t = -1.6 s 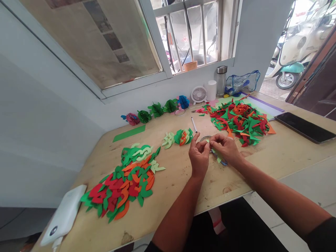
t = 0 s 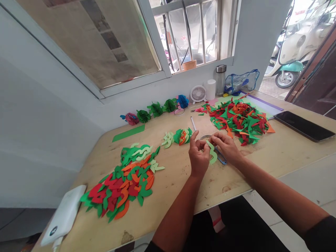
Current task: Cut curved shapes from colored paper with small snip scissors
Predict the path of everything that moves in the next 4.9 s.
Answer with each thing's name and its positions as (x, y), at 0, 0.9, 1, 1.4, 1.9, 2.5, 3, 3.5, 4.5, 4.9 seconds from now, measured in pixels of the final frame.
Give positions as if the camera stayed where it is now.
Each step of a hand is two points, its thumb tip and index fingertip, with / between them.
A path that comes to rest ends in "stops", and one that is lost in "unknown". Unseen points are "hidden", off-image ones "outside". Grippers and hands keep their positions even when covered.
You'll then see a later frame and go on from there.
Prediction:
light green curved paper cutout: (212, 152) (213, 148) (213, 148) (216, 151) (216, 148) (218, 150) (216, 150) (206, 142) stops
left hand: (207, 145)/(198, 131) (211, 145)/(201, 131) (211, 145)/(200, 131) (213, 146)/(203, 131) (215, 148)/(206, 132) (217, 151)/(214, 137) (215, 151)/(214, 137) (205, 142)/(199, 134) stops
right hand: (211, 138)/(212, 144) (214, 134)/(215, 142) (213, 135)/(213, 142) (212, 138)/(214, 143) (215, 134)/(215, 140) (216, 135)/(215, 136) (214, 135)/(215, 137) (212, 137)/(213, 139) (208, 142)/(210, 144) (208, 142)/(210, 144)

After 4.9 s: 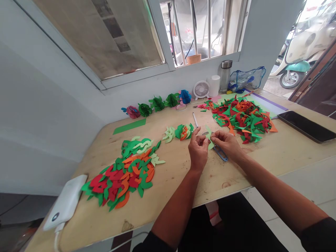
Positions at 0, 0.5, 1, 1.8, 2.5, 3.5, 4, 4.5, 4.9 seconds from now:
light green curved paper cutout: (209, 138) (209, 138) (208, 138) (211, 137) (200, 135) (207, 138) (202, 136) stops
left hand: (209, 139)/(201, 127) (209, 140)/(201, 128) (207, 140)/(198, 128) (211, 139)/(209, 138) (200, 135)/(198, 138) (208, 138)/(204, 139) (203, 136)/(200, 138) (204, 136)/(200, 137) (205, 138)/(205, 135)

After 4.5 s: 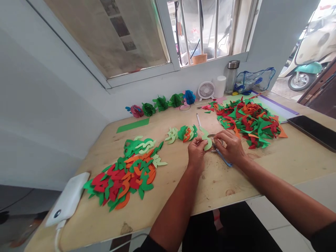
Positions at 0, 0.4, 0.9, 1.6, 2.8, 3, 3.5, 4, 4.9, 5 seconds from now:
light green curved paper cutout: (207, 139) (207, 139) (208, 141) (205, 140) (212, 131) (212, 131) (217, 131) stops
left hand: (209, 139)/(204, 140) (210, 142)/(209, 139) (209, 142)/(208, 142) (206, 140)/(204, 140) (211, 140)/(209, 141) (210, 139)/(209, 140) (211, 142)/(212, 142) (212, 142)/(216, 143) stops

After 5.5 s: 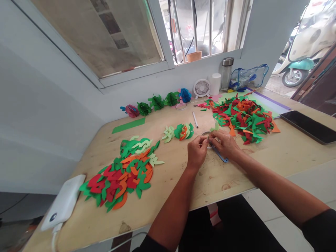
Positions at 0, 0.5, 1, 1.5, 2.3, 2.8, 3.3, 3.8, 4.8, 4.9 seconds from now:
light green curved paper cutout: (215, 129) (214, 129) (207, 128) (208, 128) (210, 127) (210, 127) (209, 128) (208, 130) (201, 134) (201, 134)
left hand: (208, 140)/(211, 140) (207, 141)/(209, 142) (205, 138)/(205, 139) (209, 138)/(206, 140) (208, 137)/(208, 140) (209, 138)/(208, 140) (208, 140)/(206, 133) (209, 141)/(210, 137) (206, 136)/(203, 137) (206, 137)/(203, 137)
right hand: (211, 138)/(210, 142) (209, 139)/(210, 142) (212, 138)/(212, 140) (212, 133)/(216, 140) (212, 133)/(217, 141) (212, 134)/(217, 142) (212, 135)/(219, 142) (211, 136)/(216, 143) (208, 142)/(211, 148) (208, 143)/(211, 148)

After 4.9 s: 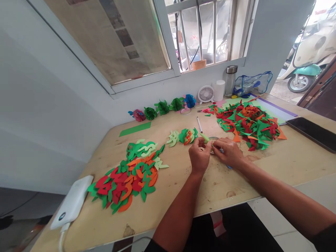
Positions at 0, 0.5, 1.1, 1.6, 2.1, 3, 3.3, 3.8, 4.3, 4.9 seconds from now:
light green curved paper cutout: (205, 139) (211, 143) (213, 144) (212, 144) (208, 144) (212, 149) stops
left hand: (210, 142)/(207, 142) (212, 144)/(212, 142) (212, 146)/(214, 141) (210, 143)/(211, 146) (209, 143)/(209, 144) (215, 147)/(214, 147) (216, 147)/(214, 149) (216, 146)/(213, 148) (213, 145)/(211, 146) (217, 146)/(214, 145)
right hand: (213, 148)/(215, 153) (214, 143)/(215, 147) (216, 144)/(216, 147) (218, 139)/(217, 144) (220, 141)/(218, 142) (218, 141)/(218, 144) (218, 140)/(218, 143) (218, 137)/(217, 141) (218, 137)/(218, 139) (218, 141)/(215, 134)

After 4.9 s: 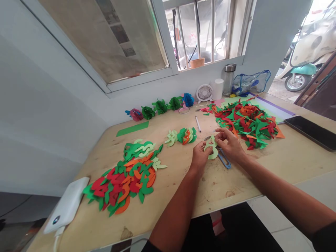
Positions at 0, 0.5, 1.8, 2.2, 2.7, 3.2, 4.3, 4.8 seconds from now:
left hand: (216, 145)/(213, 144) (213, 144)/(211, 145) (210, 144)/(210, 145) (210, 144)/(211, 146) (211, 145)/(211, 147) (211, 145)/(210, 148) (219, 148)/(216, 151) (216, 146)/(214, 149)
right hand: (216, 140)/(214, 133) (214, 144)/(211, 137) (214, 144)/(212, 145) (214, 144)/(212, 144) (214, 144)/(212, 145) (214, 144)/(212, 145) (216, 139)/(216, 134) (216, 138)/(217, 134)

